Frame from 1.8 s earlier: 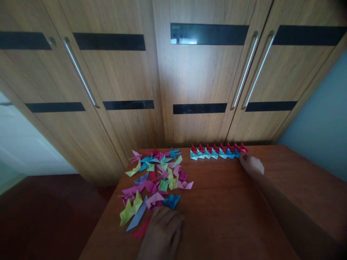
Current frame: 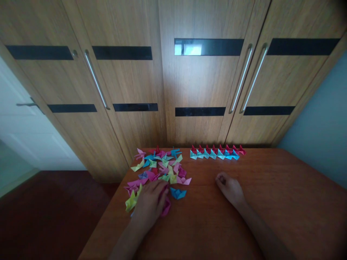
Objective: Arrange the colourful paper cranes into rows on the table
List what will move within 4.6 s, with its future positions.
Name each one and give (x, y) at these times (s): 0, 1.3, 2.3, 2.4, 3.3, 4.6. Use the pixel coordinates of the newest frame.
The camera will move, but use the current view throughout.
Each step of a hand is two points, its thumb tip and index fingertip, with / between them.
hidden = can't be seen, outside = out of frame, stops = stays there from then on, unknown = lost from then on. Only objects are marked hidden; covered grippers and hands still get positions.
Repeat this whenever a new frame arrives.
blue paper crane: (178, 194) (198, 189) (251, 159) (248, 160) (243, 155) (244, 156)
left hand: (166, 192)/(170, 185) (191, 191)/(195, 192) (203, 216)/(207, 219) (203, 216)/(207, 220) (204, 223)/(205, 223) (180, 182)/(185, 180)
right hand: (218, 179)/(218, 181) (208, 191)/(203, 186) (257, 163)/(258, 165) (254, 164)/(255, 166) (245, 160)/(249, 162) (210, 173)/(210, 177)

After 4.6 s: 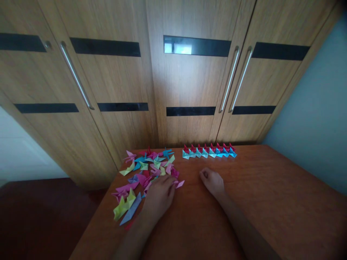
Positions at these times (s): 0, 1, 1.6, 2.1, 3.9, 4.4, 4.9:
light green paper crane: (156, 166) (160, 166) (188, 162) (196, 161) (191, 159) stops
light green paper crane: (157, 181) (157, 181) (157, 181) (157, 181) (157, 181) (156, 181) (163, 172)
left hand: (173, 185)/(178, 182) (157, 167)/(157, 165) (182, 165)/(184, 163) (194, 163)/(194, 164) (152, 180)/(156, 179) (150, 184)/(156, 179) (160, 177)/(161, 178)

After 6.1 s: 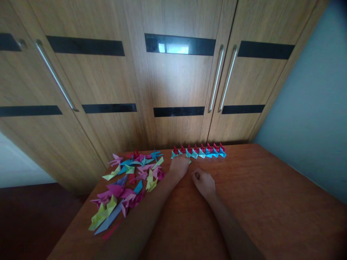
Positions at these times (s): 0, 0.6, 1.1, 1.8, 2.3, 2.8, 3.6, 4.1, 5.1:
light green paper crane: (130, 170) (130, 170) (130, 170) (131, 170) (128, 170) (178, 188) (185, 185) (196, 168) hidden
left hand: (188, 162)/(187, 163) (170, 170)/(170, 166) (117, 181)/(120, 177) (131, 172)/(130, 174) (126, 169)/(128, 170) (174, 189)/(176, 189) (181, 195)/(184, 194) (196, 173)/(197, 175) (195, 164)/(195, 164)
right hand: (194, 174)/(194, 177) (194, 175)/(194, 178) (194, 176)/(194, 179) (194, 175)/(194, 179) (193, 175)/(194, 179) (181, 184)/(178, 181) (188, 177)/(186, 179) (205, 167)/(204, 168) (202, 169)/(200, 170)

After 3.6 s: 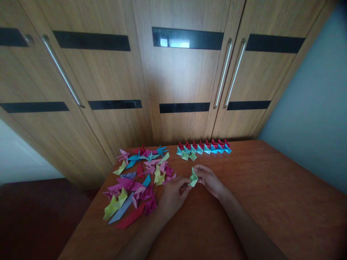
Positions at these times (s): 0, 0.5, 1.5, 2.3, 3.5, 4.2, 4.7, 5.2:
light green paper crane: (194, 178) (202, 163) hidden (199, 155) stops
magenta paper crane: (151, 205) (151, 205) (151, 205) (151, 205) (151, 205) (151, 205) (158, 205) (161, 204)
yellow paper crane: (111, 208) (111, 208) (111, 208) (111, 208) (114, 206) (130, 201) stops
yellow paper crane: (123, 196) (123, 196) (123, 196) (123, 196) (122, 197) (137, 190) stops
pale blue flat folded paper: (121, 209) (121, 209) (121, 209) (121, 209) (121, 209) (137, 203) (133, 207) (133, 207)
left hand: (189, 188)/(192, 187) (203, 167)/(203, 169) (201, 159)/(201, 159) (156, 199)/(162, 194) (107, 210)/(109, 201) (129, 211)/(130, 197) (154, 217)/(157, 213) (154, 213)/(159, 212)
right hand: (196, 171)/(194, 173) (211, 162)/(209, 163) (208, 164)/(205, 165) (199, 160)/(202, 159) (201, 169)/(202, 171) stops

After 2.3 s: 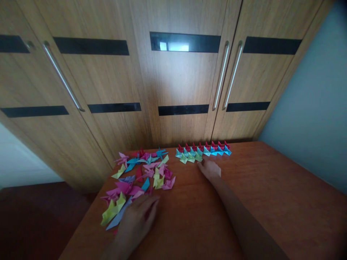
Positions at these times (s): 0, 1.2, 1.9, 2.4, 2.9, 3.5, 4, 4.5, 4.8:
magenta paper crane: (149, 210) (149, 210) (149, 210) (157, 209) (160, 209) (172, 196) (182, 188) (189, 175) (211, 158)
yellow paper crane: (109, 213) (112, 211) (129, 205) stops
yellow paper crane: (120, 201) (121, 201) (136, 194) stops
pale blue flat folded paper: (119, 214) (119, 214) (135, 208) (132, 212) stops
left hand: (155, 204)/(161, 199) (105, 215)/(107, 206) (128, 216)/(129, 202) (153, 222)/(156, 218) (153, 218)/(158, 217) (162, 204)/(170, 201) (174, 192)/(180, 192) (174, 195)/(181, 189) (179, 205)/(187, 203)
right hand: (199, 162)/(202, 161) (201, 172)/(202, 174) (201, 173)/(201, 175) (201, 173)/(201, 175) (201, 173)/(200, 175) (191, 178)/(190, 181) (186, 186)/(185, 183) (195, 175)/(194, 176) (213, 162)/(213, 163)

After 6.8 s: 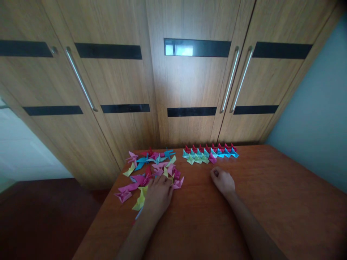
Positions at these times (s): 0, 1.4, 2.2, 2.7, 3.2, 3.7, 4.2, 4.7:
light pink paper crane: (178, 183) (187, 186) (221, 162) (208, 166) (183, 184) (178, 187) stops
magenta paper crane: (177, 174) (177, 174) (177, 174) (177, 174) (177, 174) (177, 173) (183, 170) (212, 166)
left hand: (170, 186)/(172, 185) (178, 188)/(181, 188) (188, 200)/(190, 204) (190, 204)/(191, 208) (181, 193)/(184, 196) (173, 169)/(176, 171) (178, 168)/(180, 169) (190, 187)/(195, 186)
right hand: (213, 172)/(212, 174) (192, 184)/(192, 185) (225, 165)/(227, 166) (211, 170)/(211, 169) (188, 181)/(184, 182) (190, 178)/(187, 180) (192, 175)/(191, 171) (217, 169)/(215, 168)

